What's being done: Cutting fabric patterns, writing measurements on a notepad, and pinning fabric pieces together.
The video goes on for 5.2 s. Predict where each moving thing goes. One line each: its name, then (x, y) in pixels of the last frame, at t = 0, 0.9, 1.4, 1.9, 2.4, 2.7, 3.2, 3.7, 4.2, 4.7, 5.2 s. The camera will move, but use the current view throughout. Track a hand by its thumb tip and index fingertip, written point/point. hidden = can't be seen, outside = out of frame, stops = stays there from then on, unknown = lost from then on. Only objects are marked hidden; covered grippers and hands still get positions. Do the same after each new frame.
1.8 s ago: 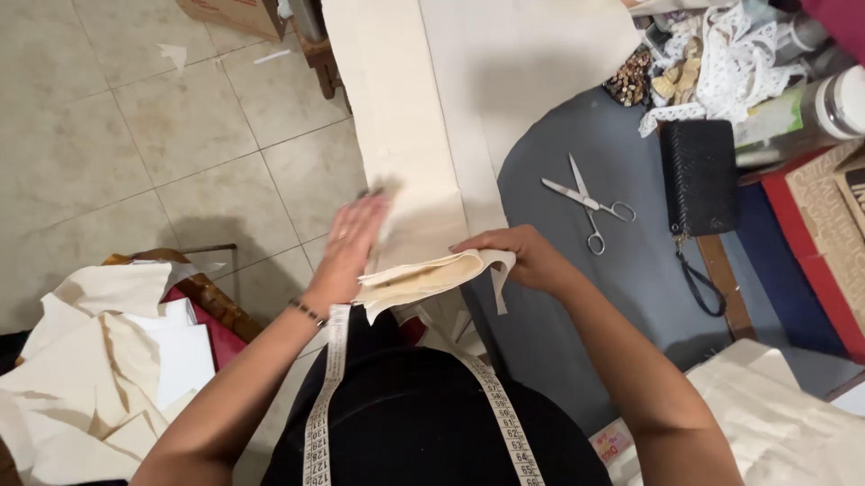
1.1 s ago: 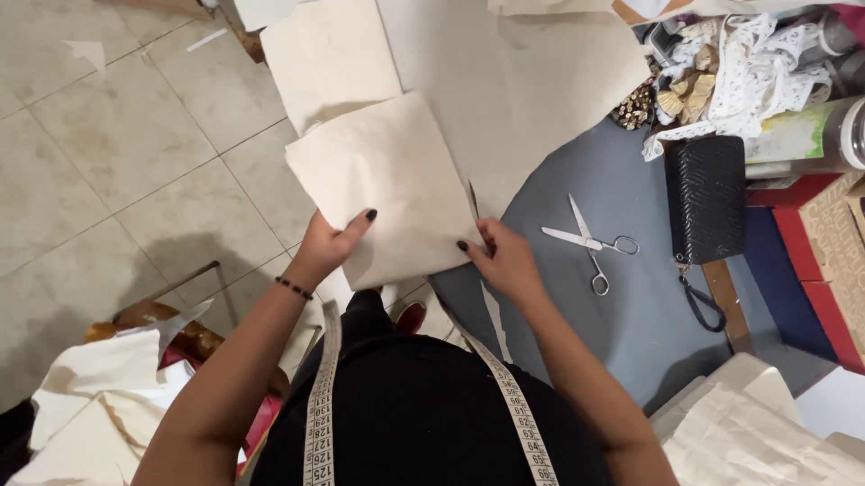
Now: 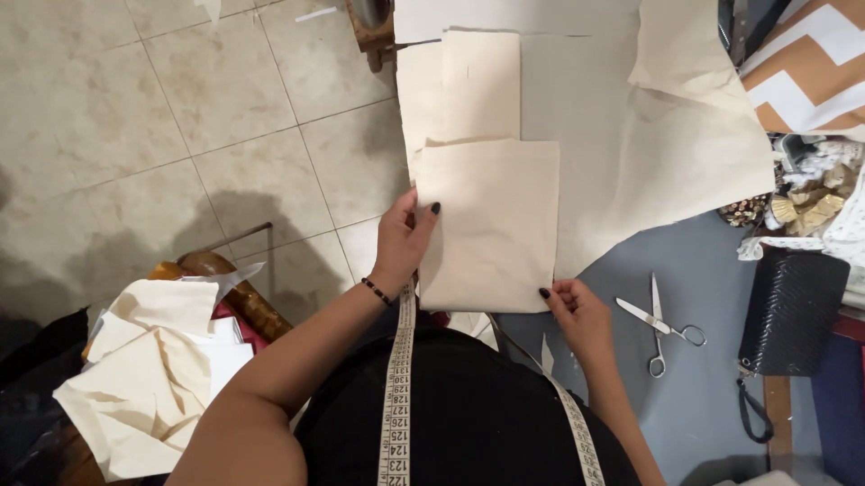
folded cream fabric panel: (480, 182) (483, 204) (489, 210) (486, 216) (480, 219) (481, 219) (493, 217) (487, 223) (483, 222) (485, 225) (479, 228)
silver scissors: (658, 324) (658, 324) (658, 324) (665, 328) (662, 322) (666, 334) (589, 311) (574, 277) (569, 278) (570, 238) (567, 242)
left hand: (434, 206)/(428, 188) (437, 219)/(426, 229) (462, 243)/(461, 209) (467, 280)/(451, 235) (475, 294)/(455, 235) (468, 292)/(450, 231) (472, 295)/(446, 233) (476, 301)/(449, 235) (471, 302)/(446, 236) (472, 310)/(448, 242) (473, 312)/(447, 244)
right hand: (544, 292)/(552, 292) (563, 297)/(570, 299) (562, 299)/(568, 300) (673, 376)/(676, 348) (662, 367)/(680, 341) (665, 382)/(679, 361) (603, 345)/(578, 351) (573, 301)/(550, 290) (557, 306)/(561, 307) (565, 272)/(555, 273) (555, 268)/(557, 274)

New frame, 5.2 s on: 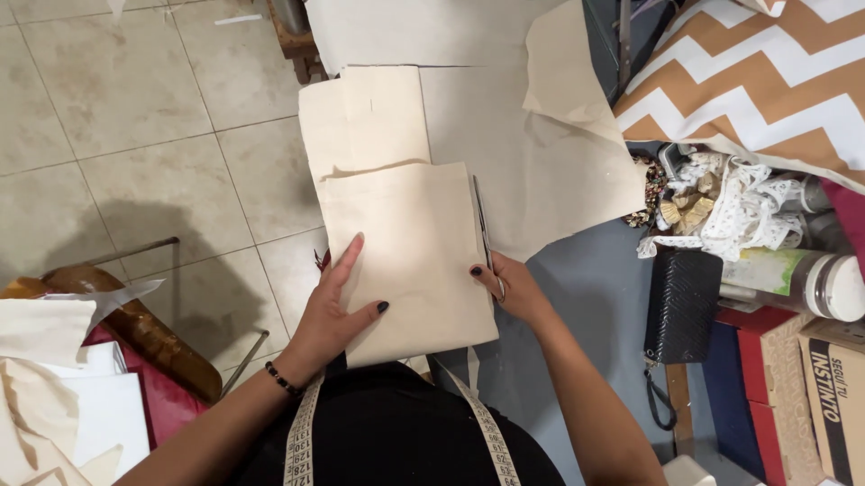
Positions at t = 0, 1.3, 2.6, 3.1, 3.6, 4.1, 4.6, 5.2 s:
folded cream fabric panel: (395, 219) (396, 230) (388, 238) (384, 240) (371, 248) (623, 330) (581, 375) (583, 396)
silver scissors: (487, 243) (476, 187) (453, 143) (447, 138) (457, 145) hidden hidden hidden
left hand: (388, 307)/(360, 235) (381, 316)/(355, 244) (373, 326)/(344, 255) (365, 330)/(338, 259) (363, 354)/(342, 278) (646, 445)/(702, 357) (554, 470)/(584, 406) (469, 75)/(521, 55)
right hand: (475, 267)/(478, 274) (468, 204)/(471, 229) (442, 163)/(459, 192) (436, 156)/(458, 184) (451, 181)/(471, 193) (590, 398)/(608, 393) (615, 477)/(624, 464) (510, 296)/(551, 275)

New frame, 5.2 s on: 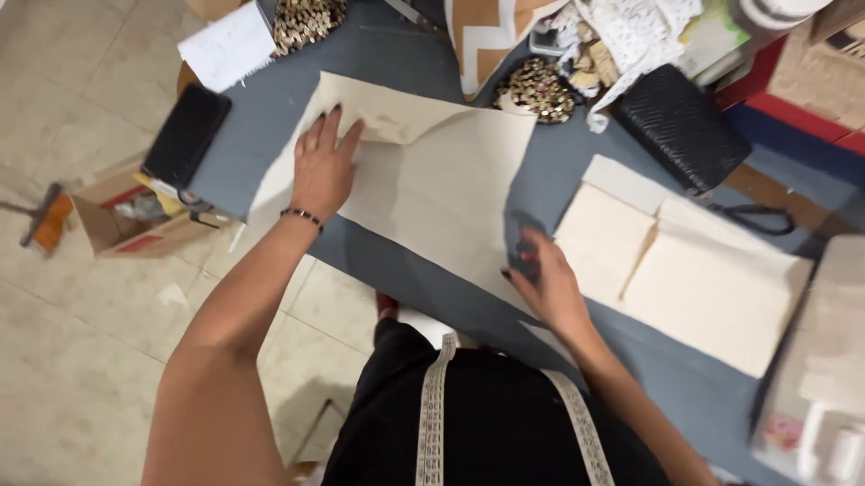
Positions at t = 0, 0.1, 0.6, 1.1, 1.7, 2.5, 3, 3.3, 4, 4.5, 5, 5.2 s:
large irregular off-white fabric piece: (412, 175) (417, 172) (404, 185) (404, 174) (385, 150) (518, 13) (536, 283) (574, 477) outside outside outside outside
left hand: (348, 165)/(360, 123) (357, 145)/(361, 87) (358, 114)/(375, 67) (360, 57)/(346, 38) (297, 133)/(310, 91) outside (394, 73)/(375, 110) (484, 412)/(539, 412) outside outside outside outside
right hand: (513, 274)/(526, 232) (483, 236)/(522, 198) (495, 221)/(519, 223) (499, 230)/(506, 239) (481, 199)/(499, 163) (777, 167)/(785, 186) (812, 392)/(806, 408) outside outside outside outside outside

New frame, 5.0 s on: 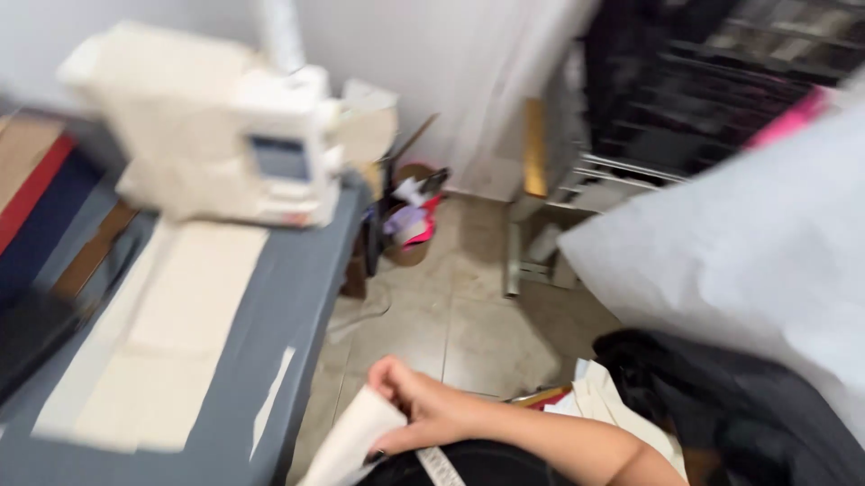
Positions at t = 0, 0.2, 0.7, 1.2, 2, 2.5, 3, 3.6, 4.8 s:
folded cream fabric panel: (155, 337) (155, 337) (155, 337) (155, 337) (155, 337) (155, 337) (167, 311) outside outside
large irregular off-white fabric piece: (349, 439) (364, 416) (293, 429) (141, 403) outside hidden hidden hidden hidden
left hand: (390, 426)/(404, 422) (345, 401)/(375, 407) outside/(253, 375) (142, 457)/(174, 412) outside (54, 409)/(4, 407) (146, 399)/(135, 415) outside outside
right hand: (378, 448)/(376, 394) (392, 405)/(384, 383) (353, 406)/(351, 392) (186, 421)/(158, 425) unknown

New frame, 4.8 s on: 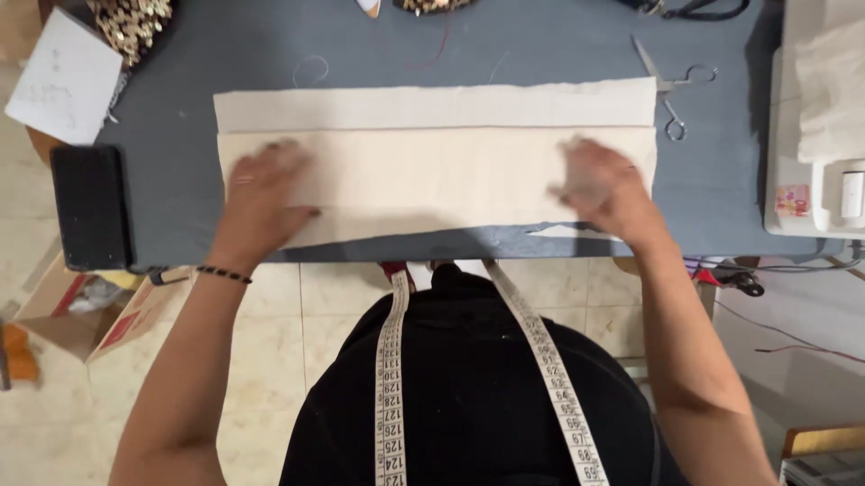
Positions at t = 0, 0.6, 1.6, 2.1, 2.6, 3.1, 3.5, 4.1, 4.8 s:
folded cream fabric panel: (435, 162) (442, 156) (508, 125) stops
white notepad sheet with handwriting: (63, 77) (63, 77) (63, 77) (97, 85) (7, 74) (156, 103) (203, 110) (233, 159) (223, 148)
green pen: outside outside outside outside outside (243, 89) (272, 109) (272, 172) (272, 169)
left hand: (307, 206)/(297, 154) (255, 134)/(258, 114) (290, 158)/(265, 123) (68, 109)/(69, 123) outside (93, 157)/(81, 109) (119, 136)/(135, 138) (161, 147)/(127, 112) (244, 239)/(234, 202)
right hand: (574, 193)/(587, 149) (661, 124)/(668, 127) unknown

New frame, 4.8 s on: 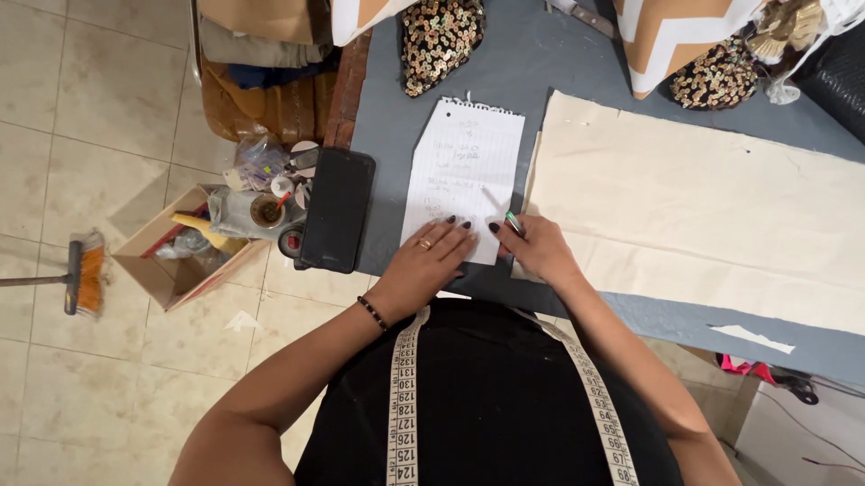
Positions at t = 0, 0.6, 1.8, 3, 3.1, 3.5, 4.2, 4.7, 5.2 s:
white notepad sheet with handwriting: (464, 181) (464, 181) (464, 181) (464, 181) (464, 181) (464, 181) (464, 181) (464, 181) (439, 192)
green pen: (503, 211) (543, 223) (453, 166) (524, 178) (523, 174) (474, 166) (555, 192) (519, 226) (508, 234)
left hand: (463, 271)/(476, 238) (453, 254)/(461, 226) (452, 252)/(444, 219) (453, 250)/(447, 217) (453, 251)/(446, 217) (451, 251)/(444, 217) (449, 247)/(444, 227) (443, 247)/(440, 227) (430, 274)/(434, 239)
right hand: (495, 227)/(499, 245) (530, 200)/(513, 204) (434, 163)/(428, 165) (501, 175)/(495, 178) (501, 170)/(495, 174) (451, 165)/(447, 168) (508, 186)/(517, 180) (496, 206)/(497, 187) (480, 219)/(485, 196)

